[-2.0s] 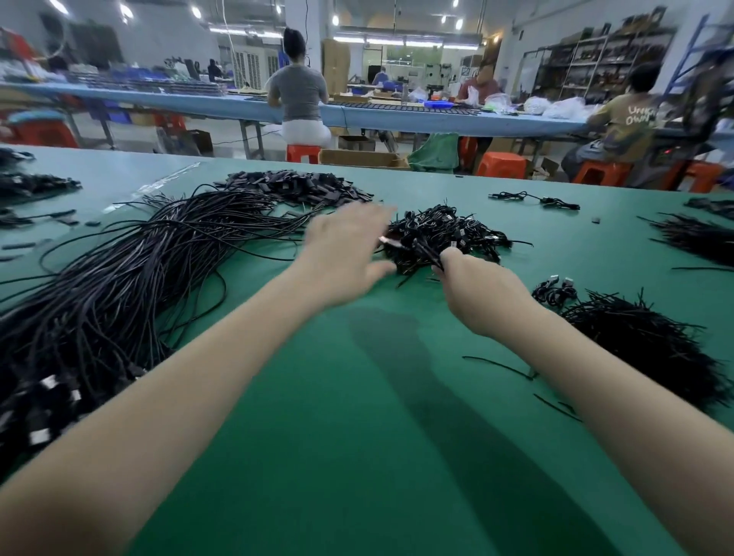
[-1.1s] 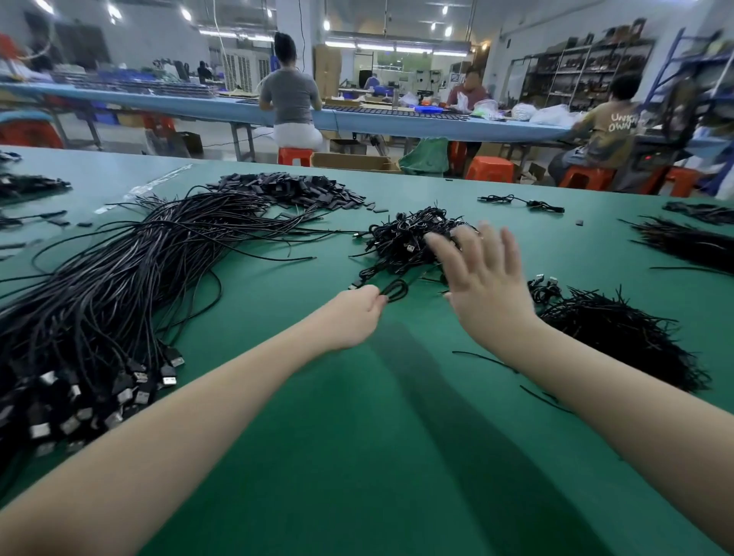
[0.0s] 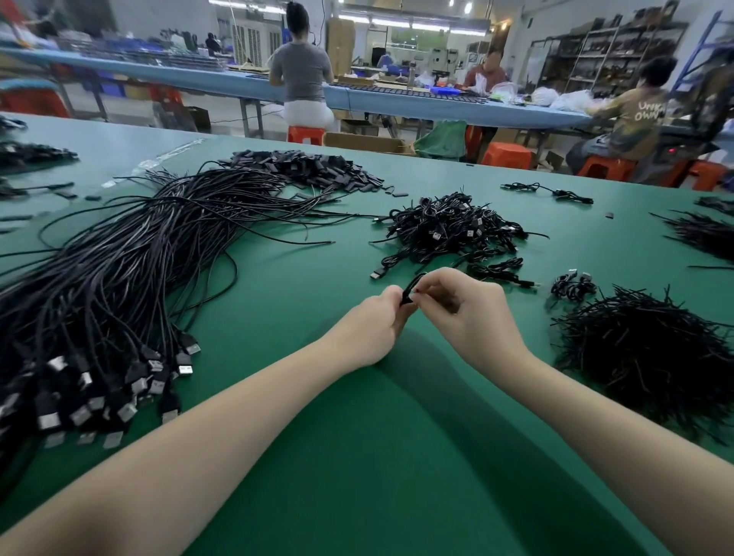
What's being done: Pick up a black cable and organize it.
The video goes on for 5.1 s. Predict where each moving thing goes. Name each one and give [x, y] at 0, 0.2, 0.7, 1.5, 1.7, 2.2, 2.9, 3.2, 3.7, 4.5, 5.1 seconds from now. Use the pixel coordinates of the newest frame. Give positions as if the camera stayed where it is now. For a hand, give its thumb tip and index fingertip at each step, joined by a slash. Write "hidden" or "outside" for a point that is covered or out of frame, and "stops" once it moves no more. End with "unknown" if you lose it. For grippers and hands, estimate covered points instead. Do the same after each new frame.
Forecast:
black USB cable: [409, 290] [410, 293] [462, 332] [401, 274] [405, 276] [415, 276] [423, 280] [438, 263] [429, 258] [413, 288] hidden
black twist tie: [411, 298] [412, 301] [450, 324] [409, 287] [412, 292] [417, 289] [444, 269] [451, 266] [442, 249] [423, 287] hidden
left hand: [412, 301]/[393, 313] [410, 305]/[393, 314] [439, 338]/[425, 340] [401, 283]/[405, 286] [406, 287]/[410, 289] [407, 278]/[413, 295] [390, 280]/[453, 258] [424, 268]/[430, 254] [419, 266]/[442, 241] [421, 287]/[427, 294] [251, 235]/[255, 213]
right hand: [417, 296]/[417, 293] [416, 302]/[417, 298] [438, 308]/[448, 304] [404, 286]/[418, 299] [404, 289]/[416, 303] [422, 287]/[424, 293] [437, 275]/[441, 284] [436, 269]/[437, 279] [451, 254]/[448, 256] [442, 285]/[440, 286] [403, 310]/[414, 282]

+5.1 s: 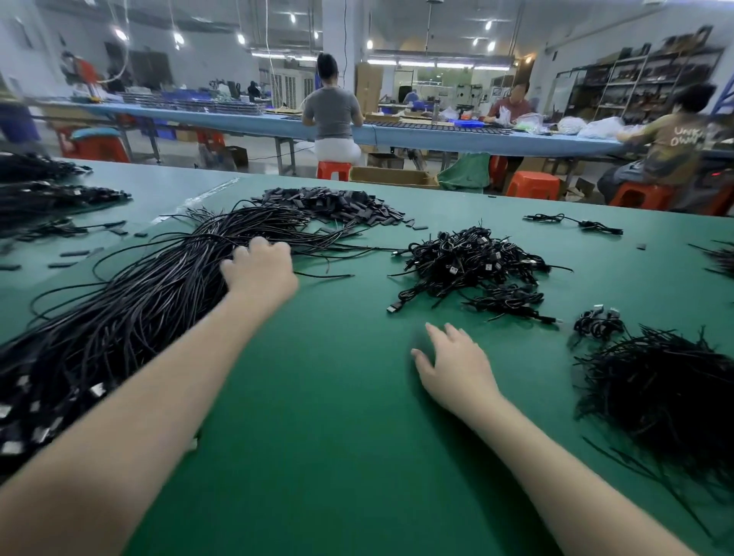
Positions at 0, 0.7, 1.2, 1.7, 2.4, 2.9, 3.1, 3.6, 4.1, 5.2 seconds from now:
black USB cable: hidden [168, 287] [169, 192] [324, 212] [483, 374] [495, 392] [500, 393] [468, 379] [383, 243] [416, 249]
left hand: [274, 271]/[279, 250] [176, 295]/[150, 273] [165, 187]/[156, 184] [427, 114]/[425, 145] [415, 289]/[408, 288] [446, 229]/[425, 217] [448, 227]/[480, 257] [399, 170]/[407, 202] [366, 153]/[423, 164] [411, 209]/[456, 228]
right hand: [417, 345]/[430, 316] [419, 349]/[420, 338] [419, 348]/[419, 339] [421, 284]/[480, 218] [516, 250]/[544, 287] [452, 258]/[445, 281] [443, 261]/[433, 286] [438, 305]/[457, 337] [408, 315]/[397, 344] [426, 268]/[409, 288]

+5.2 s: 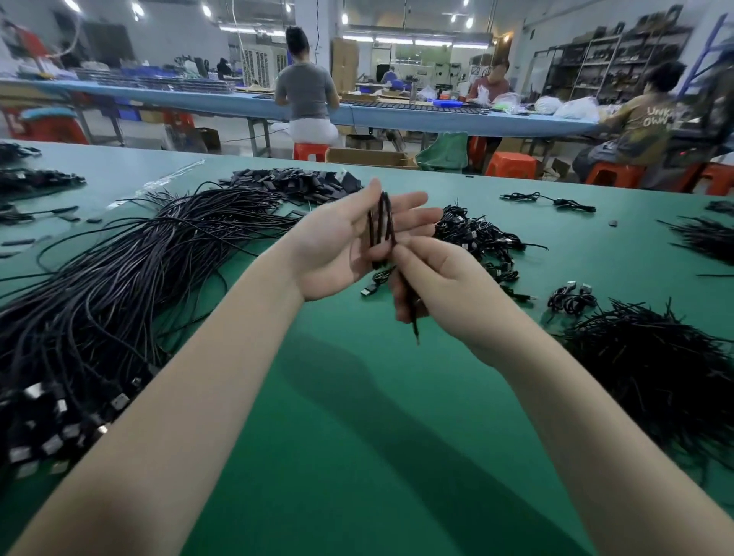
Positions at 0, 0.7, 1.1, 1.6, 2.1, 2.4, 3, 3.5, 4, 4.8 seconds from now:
black USB cable: [383, 227] [399, 261] [403, 252] [416, 262] [422, 309] [406, 301] [377, 287] [377, 287] [376, 294] [428, 341]
black twist tie: hidden hidden hidden hidden hidden hidden [559, 411] [438, 287] [379, 288] [413, 337]
left hand: [377, 183]/[426, 203] [408, 205]/[411, 240] [413, 199]/[421, 233] [416, 235]/[426, 258] [401, 319]/[386, 320] [400, 311]/[384, 327] [375, 302]/[376, 320] [375, 301]/[377, 320] [385, 304]/[379, 322] [395, 357]/[386, 364]
right hand: [394, 247]/[376, 268] [411, 251]/[403, 262] [385, 258]/[386, 272] [419, 272]/[422, 294] [419, 311]/[432, 326] [496, 284]/[498, 234] [560, 410]/[583, 420] [455, 299]/[443, 291] [388, 292]/[379, 289] [408, 317]/[414, 319]

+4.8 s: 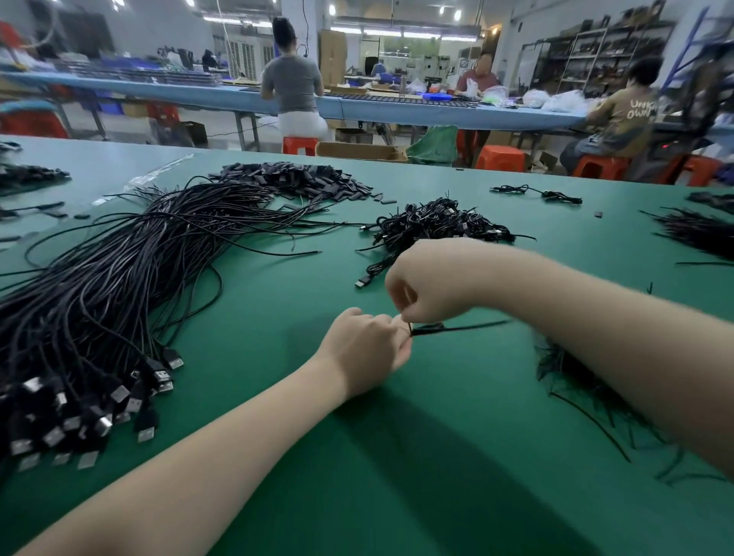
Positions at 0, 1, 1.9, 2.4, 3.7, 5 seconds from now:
black USB cable: [422, 329] [380, 279] [389, 285] [359, 301] [389, 241] [407, 240]
black twist tie: [408, 324] [381, 296] [388, 302] [373, 300] [403, 240] [414, 242]
left hand: [390, 345]/[382, 352] [376, 288]/[381, 298] [383, 294]/[388, 305] [375, 295]/[363, 322] [403, 230]/[407, 255] [385, 255]/[418, 240]
right hand: [403, 305]/[409, 307] [379, 294]/[378, 304] [386, 304]/[388, 309] [396, 297]/[394, 310] [419, 240]/[417, 241] [434, 236]/[425, 239]

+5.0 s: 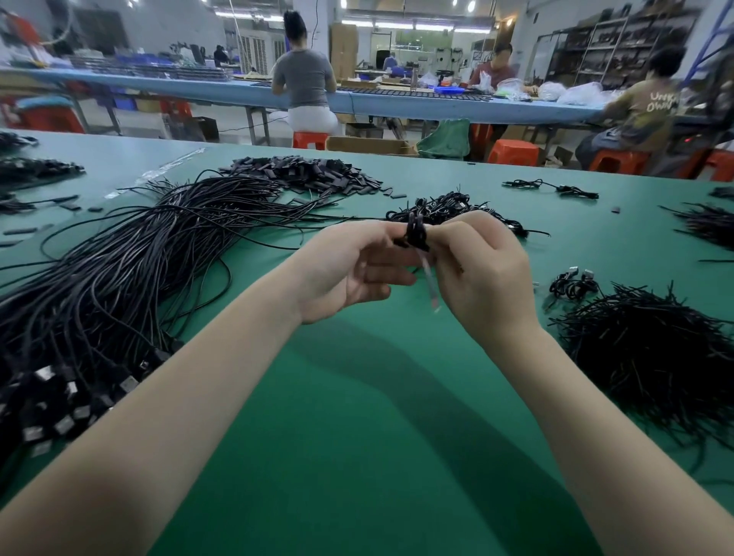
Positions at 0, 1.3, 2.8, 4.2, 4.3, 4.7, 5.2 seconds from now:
black USB cable: [416, 234] [456, 182] hidden hidden hidden hidden hidden
black USB cable: hidden hidden [41, 235] [128, 182] [148, 186] [279, 212] [448, 336]
left hand: [394, 249]/[428, 234] [351, 292]/[354, 303] [31, 237]/[12, 251] [117, 184]/[112, 195] unknown
right hand: [444, 230]/[435, 232] [463, 177]/[466, 182] [393, 316]/[390, 306] [393, 315]/[390, 305] [393, 314]/[390, 306] [400, 247]/[451, 196] [433, 222]/[437, 249]

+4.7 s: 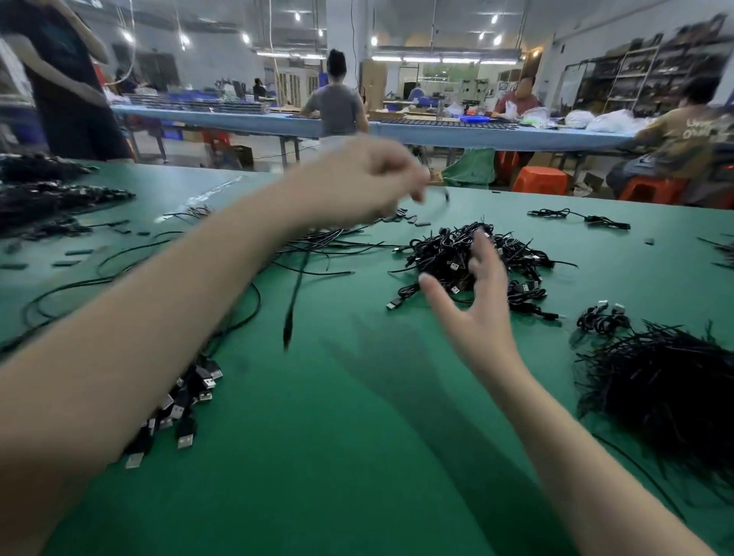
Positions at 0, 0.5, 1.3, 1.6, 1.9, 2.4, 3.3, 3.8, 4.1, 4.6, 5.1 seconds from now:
black USB cable: [310, 246] [467, 369] [396, 334] [381, 311] [364, 249] [380, 231] [389, 256] [422, 290] [427, 270] [437, 292] [461, 335]
left hand: [428, 163]/[424, 190] [405, 263]/[381, 279] [363, 186]/[361, 201] [418, 279]/[430, 324] [357, 162]/[400, 166] [378, 186]/[418, 198] [395, 194]/[403, 212] [426, 244]/[434, 267] [427, 237]/[440, 255] [418, 267]/[403, 253] [456, 336]/[435, 338]
right hand: [422, 279]/[472, 231] [454, 257]/[458, 283] [403, 347]/[404, 379] [443, 257]/[469, 290] [393, 317]/[373, 340] [408, 271]/[388, 282] [428, 273]/[410, 281] [428, 273]/[415, 278] [404, 280]/[412, 287] [436, 302]/[448, 327] [468, 336]/[463, 316]

